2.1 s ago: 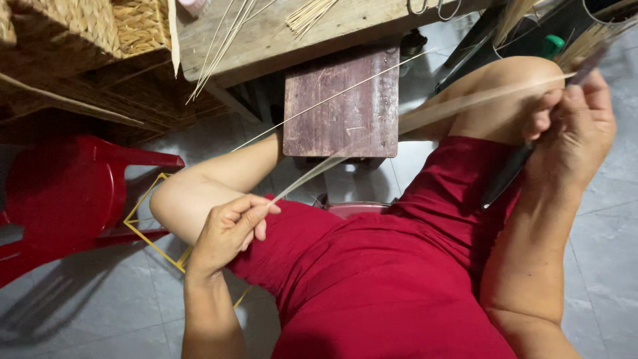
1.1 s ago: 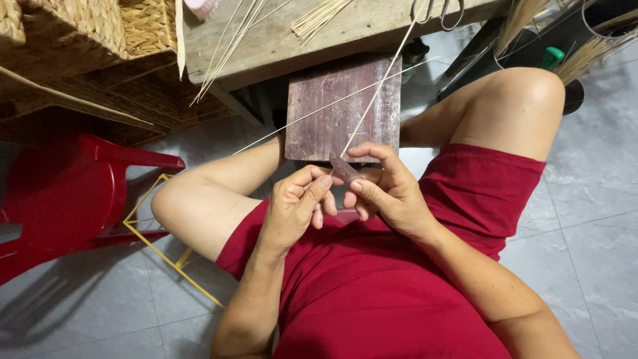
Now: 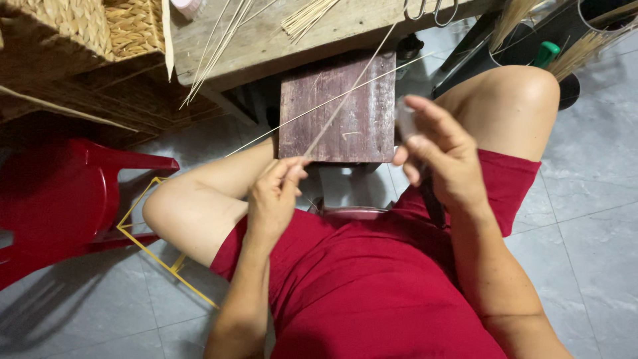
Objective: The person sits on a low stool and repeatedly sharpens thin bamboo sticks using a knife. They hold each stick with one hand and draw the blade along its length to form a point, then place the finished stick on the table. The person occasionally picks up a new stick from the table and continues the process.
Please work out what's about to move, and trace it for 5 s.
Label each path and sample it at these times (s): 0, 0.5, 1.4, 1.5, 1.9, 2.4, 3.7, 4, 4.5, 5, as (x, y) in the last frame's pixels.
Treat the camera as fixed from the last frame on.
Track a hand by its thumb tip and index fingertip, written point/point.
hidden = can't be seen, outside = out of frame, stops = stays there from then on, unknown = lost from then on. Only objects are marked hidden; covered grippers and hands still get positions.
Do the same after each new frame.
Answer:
black-handled knife: (419, 163) (483, 121) (411, 102) (412, 100) (418, 93) (404, 103) (407, 92) (428, 78) (435, 79) (439, 83)
thin bamboo stick: (334, 115) (314, 116) (322, 107) stops
thin bamboo stick: hidden hidden outside outside outside outside (344, 103) (349, 88) (342, 77) (325, 89)
left hand: (297, 167)/(306, 160) (268, 146)/(271, 140) (219, 42)/(221, 34) (221, 37)/(217, 29) (218, 20)/(209, 16) (237, 53)/(242, 51) (256, 201)/(264, 205) (214, 195)/(223, 198) (143, 184)/(150, 186) (139, 189)/(143, 191)
right hand: (417, 140)/(413, 104) (494, 89)/(493, 69) (400, 76)/(391, 80) (401, 74)/(392, 79) (408, 66)/(397, 71) (389, 79)/(376, 78) (398, 59)/(392, 46) (423, 46)/(421, 35) (433, 42)/(427, 31) (439, 45)/(435, 36)

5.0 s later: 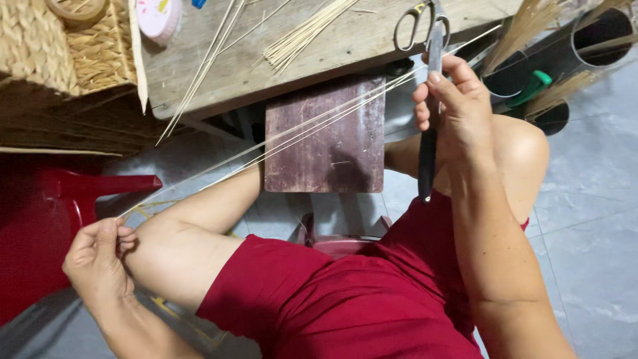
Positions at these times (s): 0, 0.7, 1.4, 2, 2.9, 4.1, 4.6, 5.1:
black-handled knife: (432, 110) (479, 106) (451, 118) (425, 129) (382, 153) (431, 132) (349, 178) (408, 141)
thin bamboo stick: (311, 121) (289, 138) (301, 133) (301, 133) hidden hidden hidden hidden
thin bamboo stick: hidden hidden (210, 56) (239, 2) (276, 77) (347, 148) (330, 144) (336, 155)
left hand: (111, 219)/(115, 221) (156, 198)/(157, 199) (192, 141)/(184, 133) (220, 42)/(212, 40) (260, 112)/(265, 111) (270, 211)/(278, 210) (301, 183)/(307, 182) (287, 195)/(295, 195)
right hand: (433, 71)/(428, 60) (500, 61)/(507, 42) (463, 79)/(455, 68) (424, 96)/(413, 86) (369, 128)/(357, 107) (435, 92)/(428, 83) (331, 168)/(316, 146) (402, 114)/(395, 104)

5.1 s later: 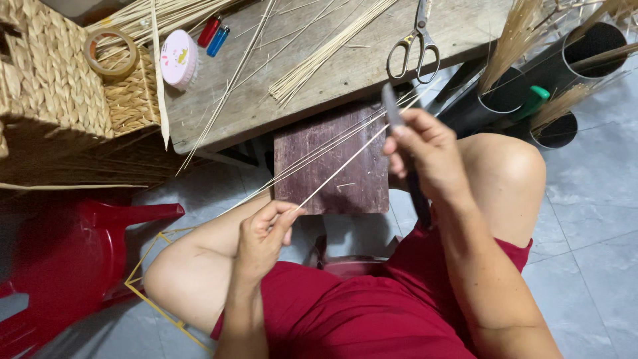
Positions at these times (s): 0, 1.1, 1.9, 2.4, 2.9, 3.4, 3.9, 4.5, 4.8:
black-handled knife: (407, 155) (431, 146) (381, 178) (475, 140) (376, 188) (468, 148) (387, 187) (391, 192) (378, 196)
thin bamboo stick: (339, 172) (345, 176) (339, 172) (293, 169) (334, 180) (297, 167) (326, 189) (316, 181) (330, 186)
left hand: (295, 213)/(302, 212) (303, 212)/(310, 215) (324, 189)/(327, 194) (268, 208)/(276, 208) (318, 197)/(325, 200) (268, 213)/(276, 210) (309, 206)/(316, 208) (300, 204)/(306, 203) (309, 207)/(316, 209)
right hand: (398, 129)/(391, 121) (429, 119)/(427, 113) (370, 155)/(363, 145) (481, 99)/(477, 86) (362, 168)/(354, 156) (466, 114)/(465, 98) (373, 164)/(365, 150) (376, 173)/(365, 148) (366, 175)/(356, 157)

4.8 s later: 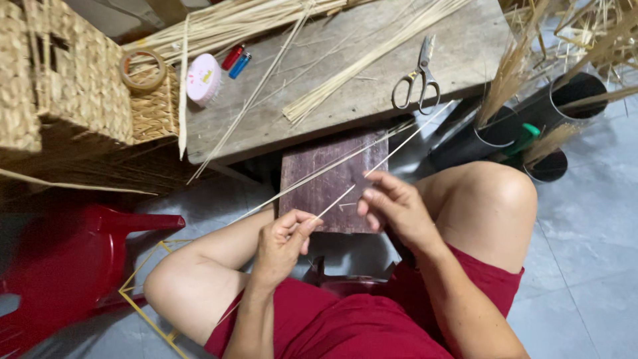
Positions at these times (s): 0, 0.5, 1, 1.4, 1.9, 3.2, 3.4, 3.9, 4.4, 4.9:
black-handled knife: (380, 215) (454, 183) (375, 214) (451, 183) (417, 196) (366, 221) (381, 212) (434, 185) (359, 227) (418, 195)
thin bamboo stick: (334, 203) (304, 195) (336, 205) (320, 206) (233, 196) (356, 182) (364, 179) (358, 194) (351, 182) (361, 194)
left hand: (313, 222)/(319, 225) (276, 231)/(283, 230) (317, 222)/(322, 225) (287, 233)/(294, 234) (197, 177)/(199, 175) (327, 217)/(329, 215) (316, 225)/(318, 225) (265, 254)/(271, 251) (312, 232)/(317, 231) (285, 248)/(289, 248)
right hand: (369, 194)/(360, 178) (450, 155)/(447, 137) (364, 196)/(355, 183) (456, 150)/(452, 140) (411, 178)/(398, 168) (356, 207)/(346, 187) (370, 196)/(361, 179) (434, 162)/(430, 146) (347, 219)/(331, 200) (416, 176)/(409, 161)

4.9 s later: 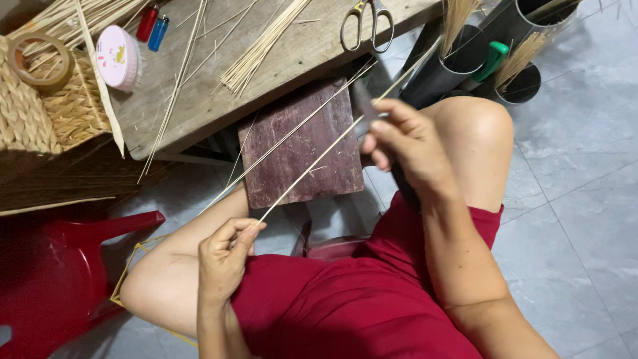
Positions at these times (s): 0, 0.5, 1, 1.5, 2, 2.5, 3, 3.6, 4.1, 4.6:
black-handled knife: (384, 145) (359, 174) (368, 160) (380, 147) (362, 173) (365, 159) (390, 136) (326, 191) (373, 152) (329, 89)
thin bamboo stick: (324, 156) (282, 158) (284, 194) (278, 205) (270, 196) (273, 207) (268, 214) (293, 184) (287, 189) (246, 181)
left hand: (255, 228)/(261, 227) (255, 209)/(261, 205) (243, 243)/(249, 242) (222, 268)/(227, 265) (232, 249)/(238, 247) (225, 264)/(231, 261) (218, 267)/(225, 263) (281, 204)/(286, 204) (236, 248)/(243, 244) (217, 249)/(227, 245)
right hand: (377, 125)/(368, 108) (344, 157)/(329, 129) (355, 138)/(345, 121) (374, 126)/(365, 106) (348, 151)/(336, 121) (352, 137)/(342, 115) (387, 111)/(381, 91) (310, 184)/(293, 169) (367, 129)/(357, 119) (321, 57)/(315, 50)

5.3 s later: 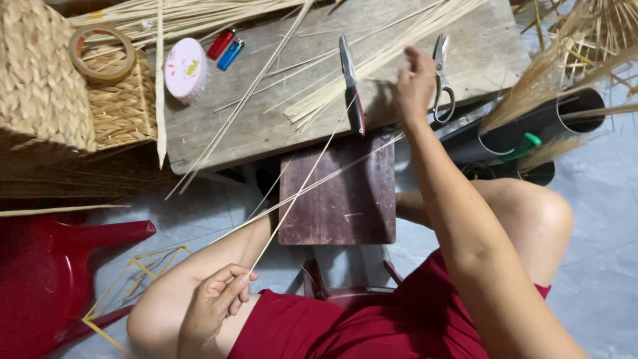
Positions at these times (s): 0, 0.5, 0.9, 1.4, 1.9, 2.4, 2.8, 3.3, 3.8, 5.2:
black-handled knife: (352, 85) (352, 85) (352, 85) (352, 85) (352, 85) (352, 85) (346, 84) (359, 81) (451, 173) (460, 235)
metal scissors: (439, 78) (434, 87) (431, 185) (427, 223) (468, 102) (450, 72) stops
thin bamboo stick: (277, 229) (268, 242) (263, 251) (267, 278) (261, 271) (265, 268) (265, 267) (267, 254) (247, 249) (316, 279)
left hand: (245, 278)/(254, 279) (244, 274)/(252, 275) (242, 276)/(249, 278) (253, 286)/(259, 289) (251, 280)/(257, 282) (253, 278)/(260, 282) (255, 276)/(262, 279) (257, 266)/(262, 270) (246, 251)/(255, 250) (287, 310)/(289, 312)
right hand: (400, 58)/(406, 30) (423, 96)/(443, 64) (413, 191)/(411, 163) (413, 238)/(410, 209) (447, 106)/(450, 102) (440, 80)/(450, 70) (350, 103)/(348, 78) (362, 88)/(358, 68) (452, 182)/(438, 148) (455, 216)/(449, 199)

